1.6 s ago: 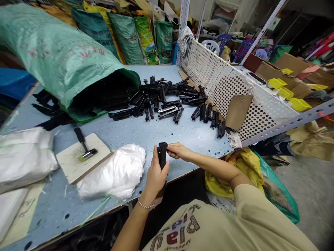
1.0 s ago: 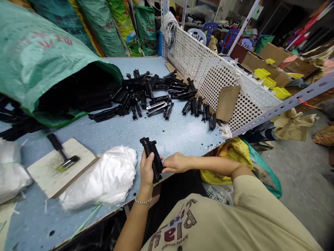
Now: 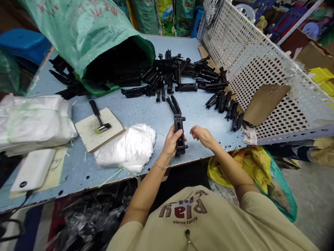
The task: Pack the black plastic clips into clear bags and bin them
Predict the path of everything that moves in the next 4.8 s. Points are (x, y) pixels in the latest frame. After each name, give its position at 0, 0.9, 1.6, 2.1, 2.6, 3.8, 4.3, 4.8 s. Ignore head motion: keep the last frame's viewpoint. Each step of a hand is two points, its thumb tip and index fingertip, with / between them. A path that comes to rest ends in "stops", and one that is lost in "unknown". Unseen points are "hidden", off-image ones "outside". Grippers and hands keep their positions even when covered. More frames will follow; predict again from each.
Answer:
black plastic clip pair: (180, 135) (170, 148) (177, 144) stops
black plastic clip pair: (174, 106) (173, 106) (173, 140) (165, 141) (167, 146) hidden hidden hidden
black plastic clip pair: hidden hidden hidden hidden hidden (168, 142) (177, 149) (167, 142)
left hand: (182, 129)/(181, 128) (170, 142)/(167, 136) (173, 137)/(179, 138) (166, 137)/(169, 137) (166, 143)/(161, 137) (174, 137)/(168, 133) (182, 139)/(180, 140) (171, 137)/(167, 135)
right hand: (187, 135)/(188, 136) (171, 112)/(175, 109) (183, 135)/(180, 126) (173, 154)/(177, 157) (201, 100)/(203, 101) (180, 154)/(179, 152) (180, 168)/(184, 160) (178, 164)/(181, 157)

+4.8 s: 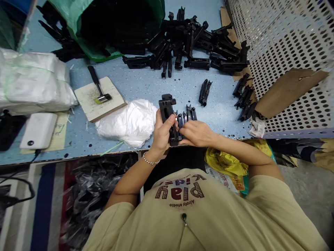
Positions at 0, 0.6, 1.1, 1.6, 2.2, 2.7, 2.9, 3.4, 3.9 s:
black plastic clip pair: (169, 120) (166, 118) (159, 125) (177, 122) (173, 118) stops
black plastic clip pair: (205, 92) (205, 92) (205, 92) (206, 96) (181, 128) (162, 134) (154, 154) (153, 125) (124, 99)
left hand: (174, 115)/(170, 113) (173, 117)/(169, 110) (161, 119)/(153, 114) (186, 118)/(176, 106) (186, 124)/(184, 121) (168, 129)/(170, 129) (164, 137)/(174, 147) (149, 123)/(144, 125) (140, 120)/(137, 122)
right hand: (178, 144)/(182, 138) (176, 144)/(183, 141) (188, 103)/(189, 106) (204, 105)/(206, 94) (191, 110)/(193, 123) (175, 144)/(179, 150) (173, 150)/(169, 137) (171, 136)/(171, 131) (150, 99)/(143, 109)

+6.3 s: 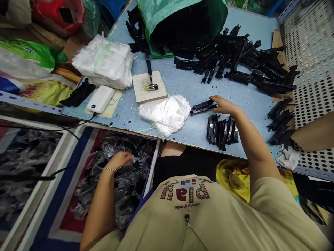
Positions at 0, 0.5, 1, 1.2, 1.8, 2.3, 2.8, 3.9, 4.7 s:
black plastic clip pair: (212, 129) (212, 129) (212, 129) (212, 129) (212, 129) (212, 129) (212, 129) (206, 104) (183, 83)
black plastic clip pair: (204, 107) (211, 87) (183, 83) (182, 87) (180, 88) (180, 90) (183, 131) hidden hidden
clear plastic bag: hidden hidden hidden hidden (168, 110) (169, 110) (175, 117) hidden hidden
left hand: (154, 137)/(152, 136) (173, 109)/(172, 111) (168, 109)/(167, 109) (160, 107)/(163, 107) (164, 109)/(168, 106) (161, 112)/(169, 101) (166, 127)/(179, 112) (156, 134)/(155, 136) (171, 110)/(170, 110)
right hand: (212, 109)/(206, 100) (212, 105)/(210, 104) (184, 89)/(182, 96) (181, 92)/(181, 99) (180, 94)/(179, 100) (181, 97)/(181, 103) (188, 132)/(182, 140) (210, 115)/(212, 108) (186, 92)/(182, 98)

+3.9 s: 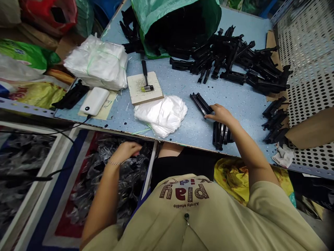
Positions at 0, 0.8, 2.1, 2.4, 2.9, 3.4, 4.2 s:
black plastic clip pair: (202, 105) (178, 85) (179, 125) (191, 134) (216, 134) (220, 134) (215, 135)
clear plastic bag: hidden (168, 112) (165, 118) (171, 118) (197, 127) (201, 129) (219, 125)
left hand: (153, 136)/(152, 138) (167, 112)/(166, 111) (156, 125)/(164, 111) (159, 122)/(165, 109) (180, 123)/(190, 111) (186, 127)/(197, 118) (196, 120)/(198, 115)
right hand: (206, 116)/(209, 109) (182, 94)/(178, 99) (187, 130)/(186, 134) (201, 138)/(192, 144) (221, 144)/(212, 145) (224, 146)/(215, 144) (222, 143)/(208, 146)

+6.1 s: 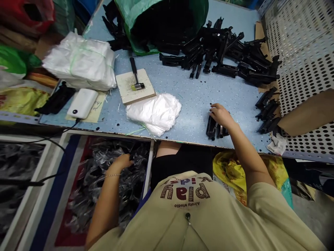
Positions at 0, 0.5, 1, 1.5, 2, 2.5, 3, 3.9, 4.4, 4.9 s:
black plastic clip pair: (224, 130) (224, 130) (224, 130) (224, 130) (224, 130) (224, 121) (208, 112) (167, 83) (166, 84) (173, 117)
black plastic clip pair: (212, 127) (205, 113) (177, 88) (168, 116) (167, 115) hidden hidden hidden hidden hidden
left hand: (150, 148)/(149, 141) (165, 112)/(163, 113) (161, 111)/(158, 110) (146, 113)/(150, 99) (170, 139)/(176, 126) (152, 157)/(153, 152) (162, 110)/(162, 112) (160, 110)/(160, 112) (152, 110)/(155, 108) (153, 114)/(158, 101)
right hand: (211, 115)/(207, 114) (211, 115)/(208, 108) (183, 100)/(179, 102) (177, 118)/(169, 122) (166, 137)/(165, 128) (217, 128)/(228, 117) (208, 120)/(206, 121) (172, 89)/(169, 95) (171, 89)/(166, 95) (182, 114)/(170, 127)

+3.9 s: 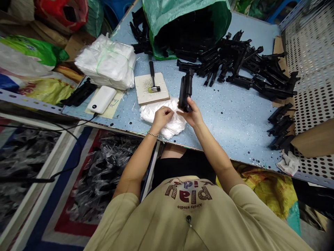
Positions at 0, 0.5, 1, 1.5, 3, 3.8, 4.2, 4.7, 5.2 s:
black plastic clip pair: (185, 91) (185, 92) (187, 124) (184, 120) hidden hidden hidden hidden hidden
black plastic clip pair: hidden hidden hidden hidden hidden (210, 127) (211, 129) (207, 134) (203, 130)
clear plastic bag: (174, 115) (172, 115) (177, 114) (184, 116) hidden hidden hidden hidden hidden
left hand: (172, 113)/(172, 115) (165, 113)/(168, 112) (165, 117)/(172, 105) (176, 140)/(188, 131) (156, 162)/(155, 162) (217, 125)/(209, 109) (214, 135)/(209, 120) (212, 135)/(207, 122) (208, 123)/(204, 116)
right hand: (188, 96)/(183, 101) (187, 96)/(181, 101) (195, 121)/(181, 132) (180, 133)/(183, 125) (202, 110)/(201, 107) (227, 125)/(219, 125) (219, 119)/(215, 132) (222, 123)/(213, 138) (211, 138)/(212, 142)

